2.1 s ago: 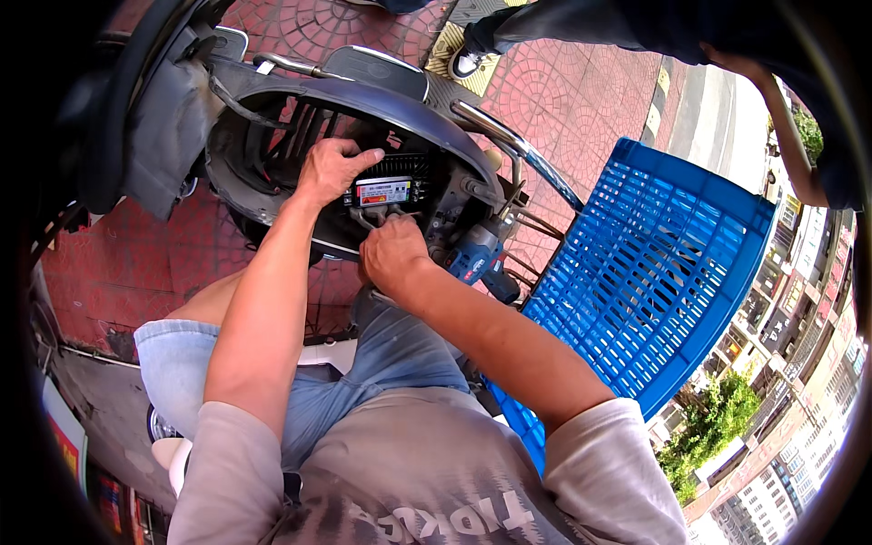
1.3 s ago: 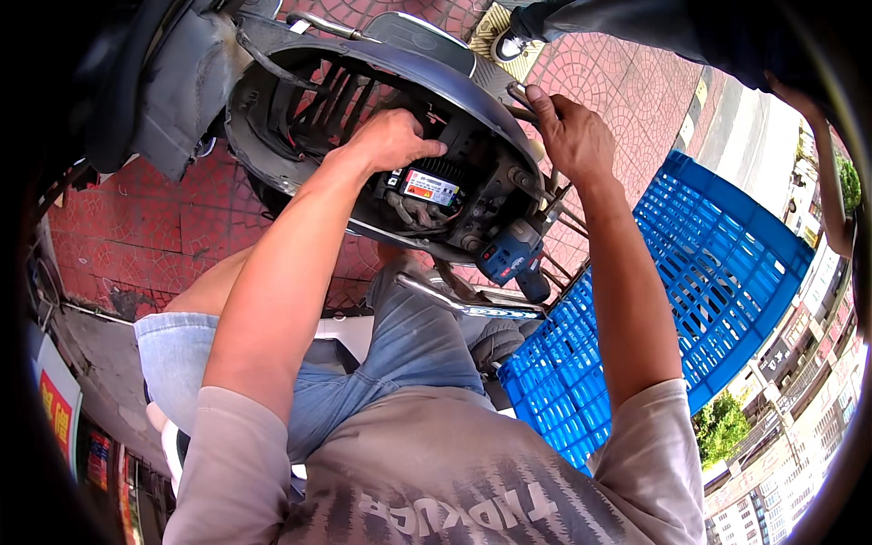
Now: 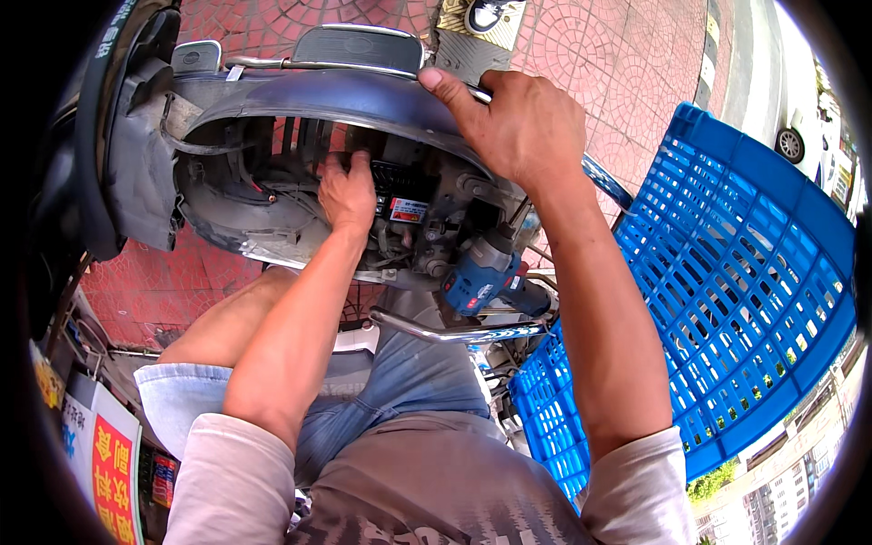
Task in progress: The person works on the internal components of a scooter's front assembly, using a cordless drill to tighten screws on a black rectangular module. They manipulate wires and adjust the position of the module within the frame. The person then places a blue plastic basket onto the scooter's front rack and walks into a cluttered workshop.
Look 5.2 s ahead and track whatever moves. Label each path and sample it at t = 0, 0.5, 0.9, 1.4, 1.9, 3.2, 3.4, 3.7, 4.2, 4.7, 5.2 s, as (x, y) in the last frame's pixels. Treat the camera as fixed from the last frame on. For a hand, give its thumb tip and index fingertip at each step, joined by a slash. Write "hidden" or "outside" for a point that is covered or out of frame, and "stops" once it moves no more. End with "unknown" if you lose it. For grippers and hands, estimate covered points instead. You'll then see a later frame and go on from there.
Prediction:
black finned controller module with a white label: (402, 199) (402, 200) (375, 200) (353, 187) (346, 174) (358, 191) (370, 192) (367, 192) (358, 207) (368, 200) (367, 198)
left hand: (360, 148)/(339, 152) (417, 168)/(371, 169) (353, 171)/(317, 187) (325, 183)/(303, 187) (329, 196)/(287, 170) (339, 215)/(302, 203) (353, 213)/(314, 199) (362, 212)/(321, 201) stops
right hand: (423, 84)/(492, 114) (427, 88)/(496, 110) (430, 85)/(500, 106) outside (698, 417)/(694, 406) outside/(659, 540) (363, 321)/(372, 298) (366, 245)/(363, 224) (392, 209)/(381, 208) (425, 179)/(413, 182) (430, 178)/(408, 164)

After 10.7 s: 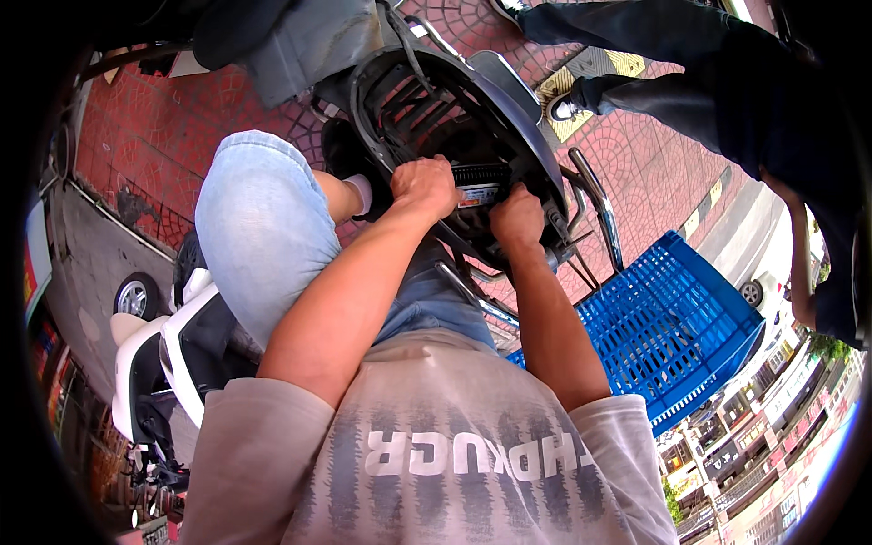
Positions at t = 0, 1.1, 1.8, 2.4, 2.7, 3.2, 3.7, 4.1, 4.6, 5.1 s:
left hand: (462, 196)/(435, 175) (461, 192)/(441, 178) (460, 194)/(440, 180) (457, 194)/(440, 180) (457, 197)/(435, 182) (453, 195)/(427, 173) (488, 183)/(458, 160) (483, 179)/(464, 160) (485, 183)/(466, 160) (472, 176)/(464, 159)
right hand: (506, 204)/(514, 197) (508, 192)/(518, 183) (506, 189)/(515, 182) (513, 188)/(518, 182) (511, 186)/(513, 178) (491, 194)/(502, 186) (463, 204)/(501, 198) (451, 213)/(487, 205) stops

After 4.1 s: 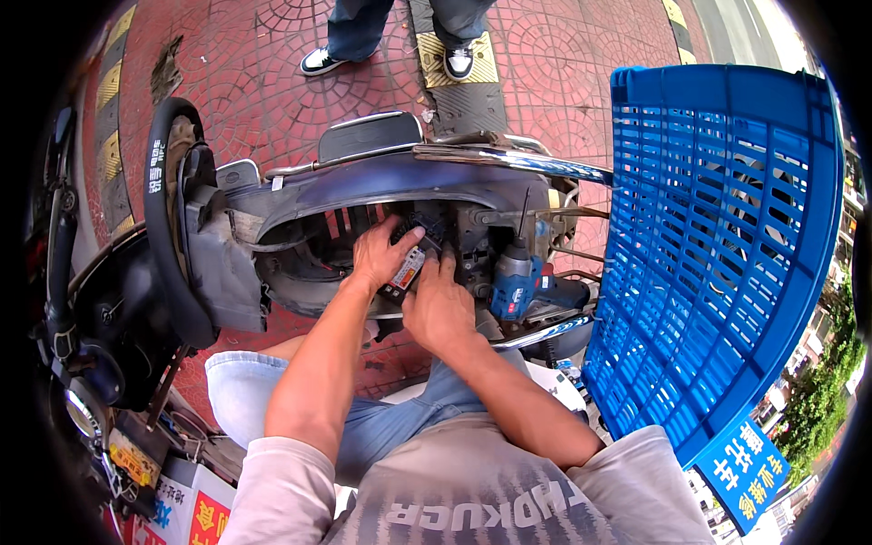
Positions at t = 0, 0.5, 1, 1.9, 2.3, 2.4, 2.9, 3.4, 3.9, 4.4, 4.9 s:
black finned controller module with a white label: (407, 262) (407, 264) (408, 264) (411, 264) (417, 260) (416, 258) (419, 254) (417, 255) (418, 255) (418, 254) (425, 255)
right hand: (411, 296)/(438, 253) (408, 301)/(440, 254) (406, 307)/(437, 257) (417, 311)/(442, 260) (426, 303)/(442, 258) (433, 290)/(442, 257) (450, 242)/(444, 213) (441, 227)/(437, 210) (442, 231)/(440, 222) (447, 233)/(447, 224) (445, 230)/(454, 223)

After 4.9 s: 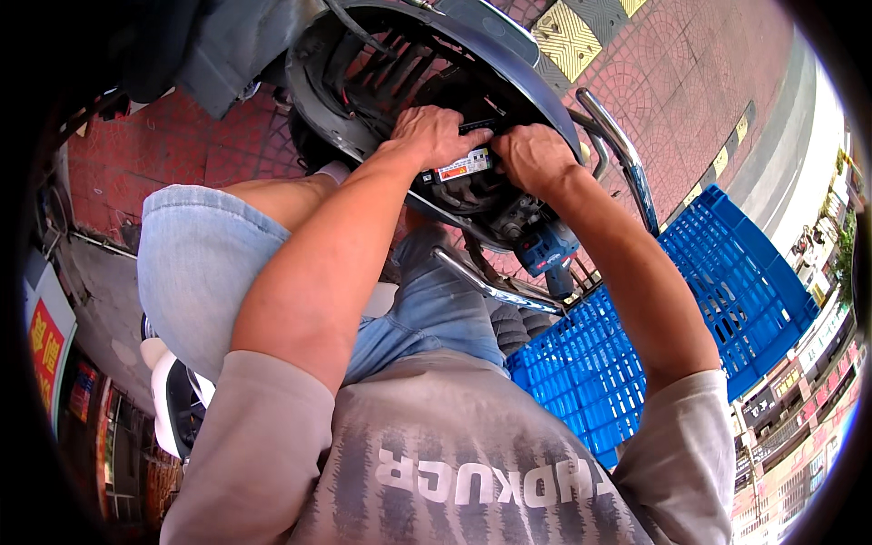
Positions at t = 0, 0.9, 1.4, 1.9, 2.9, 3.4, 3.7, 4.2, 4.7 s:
black finned controller module with a white label: (461, 159) (474, 134) (502, 152) (505, 141) (451, 148) (468, 152) (463, 150) (456, 146) (463, 152)
left hand: (489, 133)/(450, 131) (476, 61)/(457, 74) (442, 125)/(426, 119) (459, 145)/(452, 135) (427, 168)/(423, 156) (421, 164)/(433, 166) (424, 169)/(434, 170) (419, 160)/(422, 156) (413, 127)/(423, 142)
right hand: (502, 155)/(509, 156) (464, 167)/(480, 96) (498, 176)/(532, 120) (500, 173)/(533, 116) (448, 165)/(457, 125) (475, 144)/(467, 117) (457, 159)/(459, 142) (455, 156)/(465, 141) (468, 140)/(472, 130)

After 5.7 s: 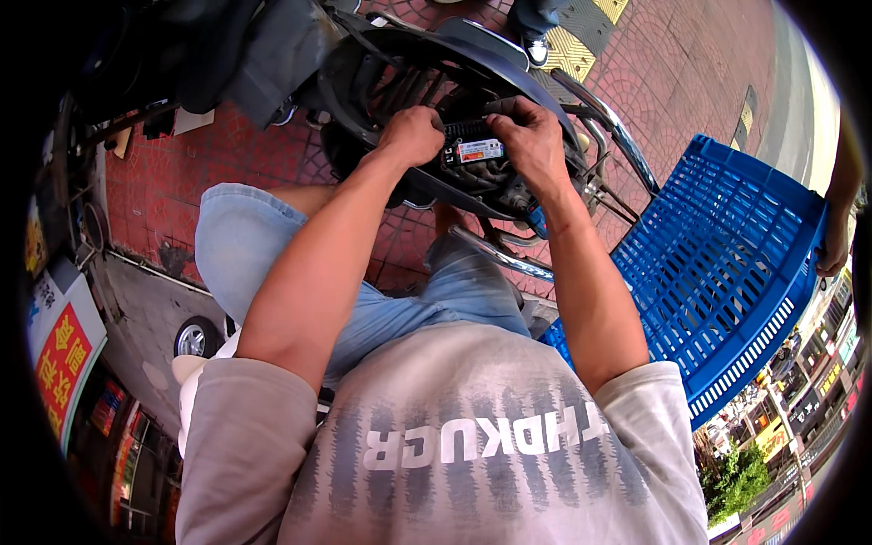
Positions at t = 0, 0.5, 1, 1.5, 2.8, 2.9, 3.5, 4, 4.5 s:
left hand: (441, 133)/(434, 131) (444, 147)/(444, 139) (439, 151)/(444, 147) (438, 156)/(442, 152) (433, 159)/(436, 152) (432, 157)/(436, 151) (432, 149)/(424, 136) stops
right hand: (491, 120)/(489, 116) (461, 141)/(470, 136) (465, 149)/(469, 145) (462, 156)/(467, 149) (455, 162)/(465, 155) stops

